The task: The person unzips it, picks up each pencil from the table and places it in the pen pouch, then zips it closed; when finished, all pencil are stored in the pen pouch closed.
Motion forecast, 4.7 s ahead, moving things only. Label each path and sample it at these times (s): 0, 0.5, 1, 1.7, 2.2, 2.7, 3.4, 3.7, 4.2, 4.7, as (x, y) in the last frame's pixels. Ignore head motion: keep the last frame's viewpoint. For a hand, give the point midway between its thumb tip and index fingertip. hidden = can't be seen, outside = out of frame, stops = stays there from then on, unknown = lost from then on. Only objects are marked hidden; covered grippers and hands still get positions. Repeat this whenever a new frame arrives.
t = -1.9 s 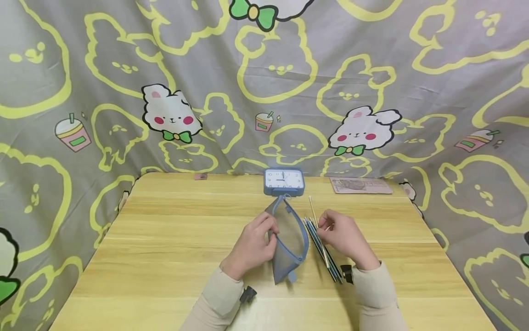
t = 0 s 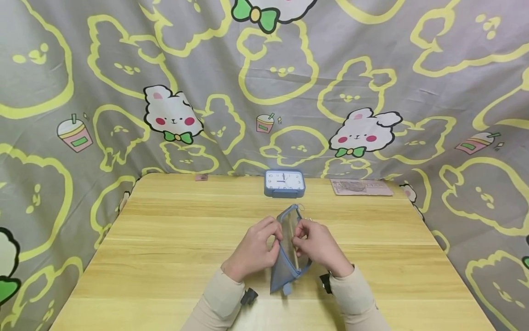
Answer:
black pencil: (328, 252) (328, 252) (328, 252) (327, 249) (320, 245) (306, 253) (293, 241) (293, 243) (287, 239) hidden
right hand: (297, 241) (306, 234) (335, 243) (328, 246) (322, 243) (308, 250) (297, 237) (296, 238) (297, 239) (331, 235)

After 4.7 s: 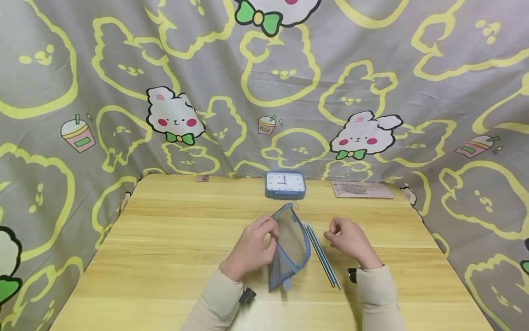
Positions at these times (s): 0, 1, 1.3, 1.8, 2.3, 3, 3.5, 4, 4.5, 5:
light teal pencil: (324, 256) (326, 252) (320, 240) (302, 257) (296, 247) (292, 247) hidden hidden hidden hidden
blue pencil: (321, 255) (321, 255) (321, 255) (321, 255) (321, 255) (321, 255) (321, 255) (321, 255) (321, 253) (321, 244)
right hand: (331, 237) (327, 249) (326, 236) (302, 248) (296, 237) (294, 236) (314, 226) (319, 244) (318, 247) (319, 241)

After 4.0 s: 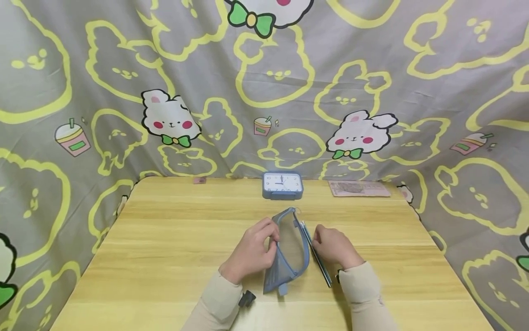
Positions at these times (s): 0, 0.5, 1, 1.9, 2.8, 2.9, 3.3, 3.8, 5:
blue pencil: (317, 255) (315, 253) (313, 244) (298, 258) (286, 246) (283, 245) hidden hidden hidden
dark navy pencil: (316, 256) (316, 256) (316, 256) (316, 256) (316, 256) (316, 256) (316, 256) (316, 261) (296, 251)
right hand: (317, 244) (316, 247) (317, 241) (292, 250) (287, 242) (288, 242) (319, 229) (312, 249) (298, 241)

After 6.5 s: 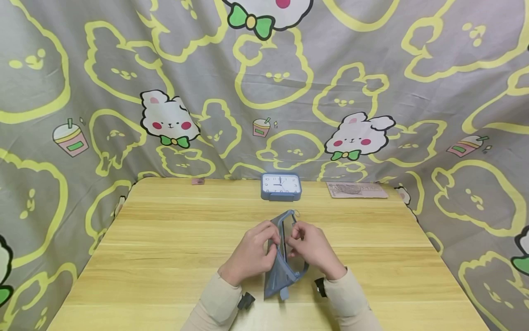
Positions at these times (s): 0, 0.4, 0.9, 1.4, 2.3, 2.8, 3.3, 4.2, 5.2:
blue mesh pen pouch: (284, 257) (287, 255) (293, 261) (281, 258) (292, 237) (290, 234) (303, 236) (303, 237) (296, 236)
left hand: (276, 247) (276, 248) (279, 250) (274, 245) (263, 235) (258, 229) (321, 215) (314, 225) (248, 230)
right hand: (291, 242) (310, 232) (298, 218) (302, 219) (331, 222) (325, 227) (325, 226) (321, 228) (331, 228)

